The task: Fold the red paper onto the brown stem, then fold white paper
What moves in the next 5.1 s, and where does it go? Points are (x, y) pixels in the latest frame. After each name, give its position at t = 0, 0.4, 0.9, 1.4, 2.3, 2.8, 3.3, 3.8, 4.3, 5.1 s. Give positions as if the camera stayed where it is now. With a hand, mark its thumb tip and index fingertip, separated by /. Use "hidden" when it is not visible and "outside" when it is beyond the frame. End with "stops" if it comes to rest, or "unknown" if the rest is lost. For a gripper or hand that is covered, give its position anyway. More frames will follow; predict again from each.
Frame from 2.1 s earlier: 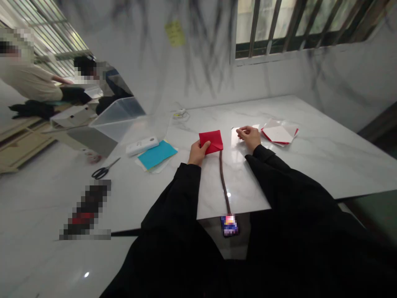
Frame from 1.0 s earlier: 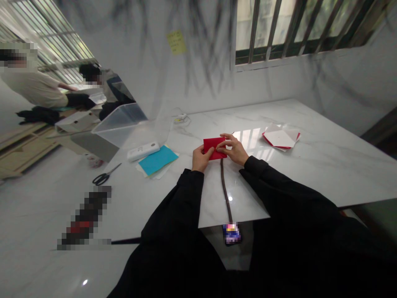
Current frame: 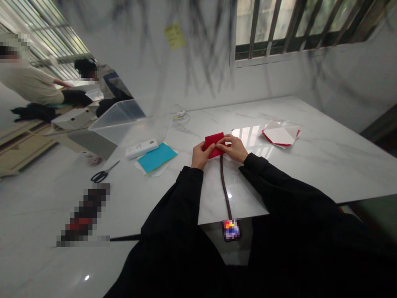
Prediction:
folded red paper square: (215, 145) (215, 144) (216, 144) (215, 144) (235, 140) (232, 144) (233, 145) (231, 144) (232, 141) (223, 136)
brown stem stick: (225, 188) (225, 188) (225, 188) (225, 188) (223, 184) (207, 167) (210, 169) (210, 172) (210, 172) (206, 174)
small white-headed pin: hidden hidden hidden hidden hidden hidden hidden hidden (232, 141) (223, 136)
left hand: (216, 144)/(215, 141) (217, 144)/(215, 140) (216, 143)/(215, 140) (216, 143)/(214, 141) (223, 156)/(222, 146) (218, 146)/(218, 142) (225, 150)/(225, 146) (225, 151)/(226, 147) (225, 154)/(226, 146) (216, 152)/(215, 146)
right hand: (217, 145)/(217, 145) (217, 144)/(218, 144) (216, 144)/(219, 132) (214, 145)/(215, 140) (236, 143)/(233, 141) (230, 146)/(231, 144) (230, 145)/(231, 143) (231, 146)/(230, 142) (232, 142)/(231, 136) (237, 134)/(238, 130)

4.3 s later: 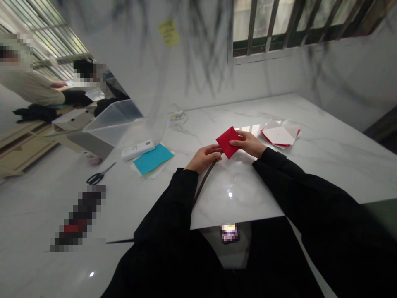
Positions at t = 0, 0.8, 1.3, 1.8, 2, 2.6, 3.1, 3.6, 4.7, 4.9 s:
folded red paper square: (229, 142) (220, 137) (217, 135) (221, 138) stops
small white-headed pin: (230, 142) (220, 137) (218, 135) (223, 138) stops
left hand: (222, 156)/(224, 147) (213, 154)/(213, 147) (211, 152)/(210, 145) (215, 156)/(215, 148) stops
right hand: (229, 143)/(228, 136) (235, 134)/(237, 130) (232, 149)/(230, 155) (237, 144)/(232, 132) (236, 145)/(230, 134) (236, 145)/(230, 139) (236, 145)/(230, 135) (236, 146)/(229, 140) (236, 146)/(232, 145) (239, 143)/(235, 128)

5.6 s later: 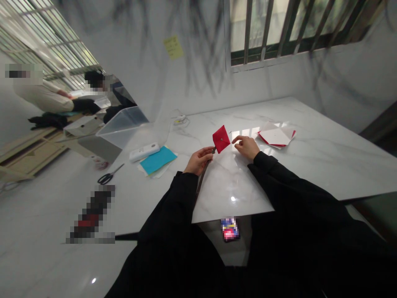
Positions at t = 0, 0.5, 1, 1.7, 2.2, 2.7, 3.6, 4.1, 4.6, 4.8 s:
right hand: (238, 145)/(233, 143) (234, 149)/(232, 153) (236, 149)/(234, 154) (235, 148)/(232, 152) (235, 149)/(232, 152) (240, 143)/(237, 133) (229, 158)/(224, 158) (233, 150)/(231, 152) (237, 145)/(234, 142) (239, 142)/(239, 127)

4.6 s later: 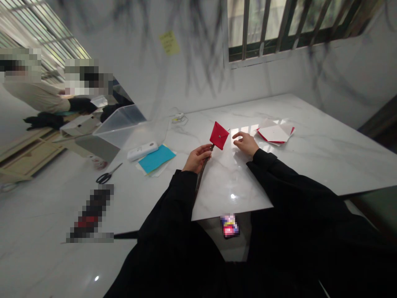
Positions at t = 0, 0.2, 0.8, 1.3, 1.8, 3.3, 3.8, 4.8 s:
right hand: (236, 142)/(233, 139) (238, 140)/(238, 125) (236, 144)/(232, 142) (236, 142)/(229, 133) (236, 143)/(230, 135) (236, 143)/(230, 139) (234, 146)/(231, 151) (236, 143)/(232, 137)

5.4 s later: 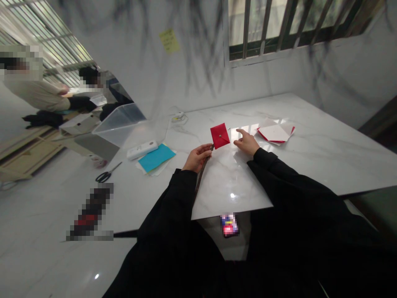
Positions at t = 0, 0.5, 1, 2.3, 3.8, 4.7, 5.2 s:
right hand: (237, 142)/(233, 136) (234, 146)/(232, 150) (237, 140)/(234, 126) (237, 142)/(231, 134) (235, 143)/(228, 140) (235, 142)/(230, 134) (229, 150)/(225, 153)

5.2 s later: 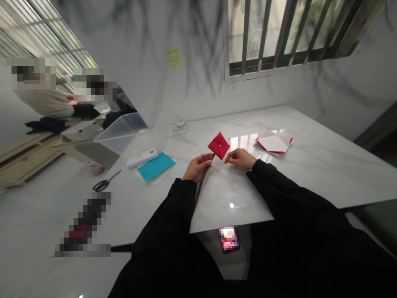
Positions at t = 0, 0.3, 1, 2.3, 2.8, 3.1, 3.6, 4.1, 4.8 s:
folded red paper square: (219, 146) (221, 147) (220, 147) (201, 147) (201, 150) (206, 151) (215, 146) (212, 149) (215, 151)
brown stem stick: (201, 180) (203, 180) (202, 180) (220, 184) (224, 187) (222, 191) (221, 186) (225, 186) (225, 186)
small white-headed pin: (220, 146) (222, 147) (221, 146) (201, 146) (200, 150) (207, 150) (216, 145) (213, 148) hidden
left hand: (213, 162)/(213, 155) (215, 164)/(214, 157) (214, 163)/(213, 156) (203, 151)/(201, 145) (200, 149)/(200, 149) (206, 148)/(207, 147) (211, 151)/(208, 146) (214, 150)/(212, 147) (216, 151)/(215, 149)
right hand: (230, 160)/(225, 163) (238, 149)/(234, 139) (237, 151)/(233, 139) (211, 178)/(213, 182) (210, 164)/(211, 167) (213, 149)/(212, 154) (219, 146)/(220, 147) (215, 150)/(219, 150) (217, 151)/(216, 150)

